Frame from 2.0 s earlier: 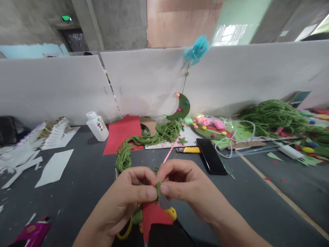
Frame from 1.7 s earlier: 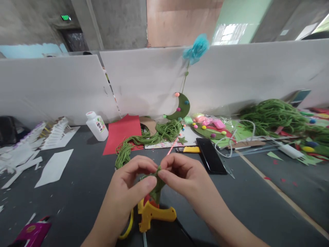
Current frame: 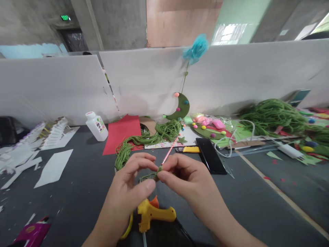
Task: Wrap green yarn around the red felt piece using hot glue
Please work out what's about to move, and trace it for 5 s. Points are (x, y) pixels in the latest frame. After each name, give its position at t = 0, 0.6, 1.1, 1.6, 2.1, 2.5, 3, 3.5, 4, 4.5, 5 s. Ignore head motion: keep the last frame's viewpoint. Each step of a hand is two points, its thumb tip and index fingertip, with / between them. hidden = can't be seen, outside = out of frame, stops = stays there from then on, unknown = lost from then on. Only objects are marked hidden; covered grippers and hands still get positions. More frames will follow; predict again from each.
red felt star partly wrapped in green yarn: (154, 176) (152, 189) (152, 190) (144, 188) (141, 188) (153, 181) (148, 185) (150, 188) (147, 180) (147, 179) (150, 184)
left hand: (154, 175)/(156, 173) (156, 171)/(155, 173) (157, 171)/(150, 171) (152, 169)/(145, 171) (149, 172)/(146, 172) (151, 167)/(149, 164) (152, 164)/(147, 167) (154, 167)/(150, 169) (154, 165)/(151, 161) (149, 163)/(145, 166) (151, 167)/(148, 167)
right hand: (158, 173)/(164, 176) (158, 172)/(159, 176) (158, 172)/(162, 177) (146, 168)/(155, 170) (146, 172)/(151, 171) (153, 165)/(157, 167) (154, 165)/(156, 169) (150, 167)/(157, 168) (150, 168)/(158, 169) (154, 164)/(156, 169) (150, 167)/(158, 171)

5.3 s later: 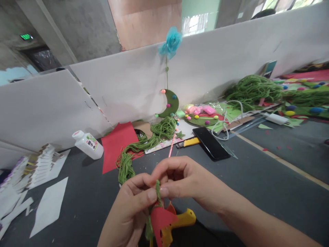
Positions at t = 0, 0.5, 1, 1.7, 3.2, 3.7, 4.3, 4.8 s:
red felt star partly wrapped in green yarn: (159, 215) (159, 188) (155, 197) (158, 219) (161, 213) (159, 184) (156, 198) (157, 208)
left hand: (162, 189)/(157, 191) (157, 177)/(154, 175) (153, 176)/(149, 178) (163, 192)/(157, 192) (161, 190)/(155, 190) (157, 179)/(156, 176) (157, 178)/(152, 179) (161, 188)/(156, 189)
right hand: (155, 193)/(153, 184) (157, 174)/(162, 177) (158, 175)/(161, 179) (157, 192)/(157, 184) (156, 191)/(154, 182) (155, 174)/(164, 176) (159, 176)/(163, 180) (154, 189)/(150, 180)

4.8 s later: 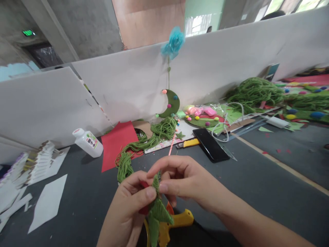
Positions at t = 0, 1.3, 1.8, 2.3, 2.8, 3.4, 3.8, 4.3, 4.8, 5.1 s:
red felt star partly wrapped in green yarn: (156, 207) (156, 193) (157, 193) (157, 199) (158, 198) (154, 192) (157, 196) (159, 202) (156, 199) (157, 185)
left hand: (160, 188)/(155, 189) (153, 178)/(149, 177) (155, 179)/(149, 175) (157, 179)/(154, 181) (160, 181)/(159, 175) (154, 174)/(150, 177) (157, 176)/(153, 177) (160, 180)/(154, 182) (160, 178)/(156, 171) (157, 177)/(154, 176)
right hand: (154, 189)/(150, 179) (161, 176)/(164, 180) (159, 176)/(163, 180) (157, 182)/(162, 176) (155, 185)/(161, 186) (158, 176)/(161, 178) (159, 177)/(164, 179) (156, 178)/(161, 176) (155, 184)/(163, 181) (157, 175)/(161, 174)

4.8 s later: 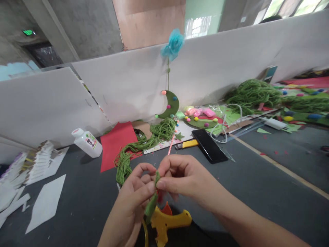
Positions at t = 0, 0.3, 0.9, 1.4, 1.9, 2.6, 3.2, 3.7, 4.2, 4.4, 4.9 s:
red felt star partly wrapped in green yarn: (154, 199) (154, 185) (151, 190) (153, 203) (155, 186) (152, 192) (148, 204) (152, 183) (153, 188) (155, 191) (156, 200)
left hand: (158, 178)/(154, 171) (155, 177)/(152, 177) (151, 176)/(145, 176) (154, 183)/(151, 182) (149, 170)/(152, 167) (152, 176)/(148, 177) (157, 181)/(156, 180) (156, 175)/(151, 177) unknown
right hand: (152, 184)/(161, 181) (154, 175)/(159, 174) (155, 174)/(159, 180) (151, 184)/(154, 177) (154, 170)/(162, 175) (156, 176)/(159, 180) (150, 185)/(156, 184) (154, 172)/(161, 176) (157, 177)/(160, 181) (153, 182)/(162, 183) (153, 191)/(162, 183)

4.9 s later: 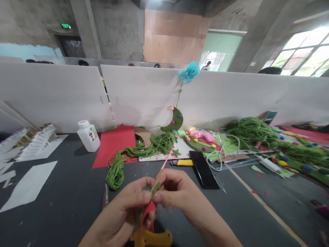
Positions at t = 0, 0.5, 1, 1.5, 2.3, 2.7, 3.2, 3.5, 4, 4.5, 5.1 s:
red felt star partly wrapped in green yarn: (149, 206) (151, 198) (147, 195) (147, 207) (151, 190) (148, 194) (153, 211) (156, 204) (149, 192) (148, 197) (145, 210)
left hand: (158, 191)/(158, 191) (156, 183)/(150, 187) (151, 179)/(145, 181) (154, 187)/(148, 190) (153, 180)/(151, 182) (150, 182)/(145, 182) (158, 192)/(155, 194) (155, 182)/(156, 184) (156, 183)/(150, 183) (153, 183)/(146, 184) (154, 190)/(151, 193)
right hand: (150, 196)/(157, 191) (153, 187)/(160, 190) (152, 183)/(156, 185) (151, 186)/(157, 190) (154, 180)/(158, 186) (156, 183)/(156, 189) (152, 194)/(152, 187) (154, 184)/(164, 189) (155, 182)/(158, 186) (154, 183)/(159, 188) (150, 192)/(151, 185)

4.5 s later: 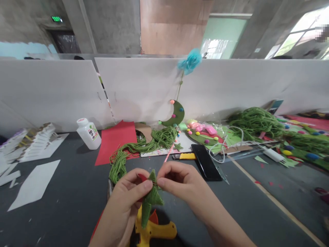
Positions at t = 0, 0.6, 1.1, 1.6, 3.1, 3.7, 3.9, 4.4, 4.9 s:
red felt star partly wrapped in green yarn: (151, 194) (148, 207) (148, 202) (152, 191) (154, 193) (151, 192) (152, 193) (150, 208) (153, 186)
left hand: (155, 179)/(148, 181) (156, 187)/(154, 189) (156, 179)/(156, 183) (158, 183)/(152, 181) (158, 180)/(152, 181) (155, 178)/(148, 178) (158, 181)/(149, 181) (159, 186)/(155, 190) (158, 179)/(153, 179)
right hand: (156, 179)/(162, 185) (152, 190)/(153, 181) (157, 183)/(165, 190) (159, 182)/(164, 192) (157, 179)/(164, 183) (154, 181)/(159, 182) (154, 181)/(160, 184) (152, 191)/(157, 187) (155, 177)/(162, 179)

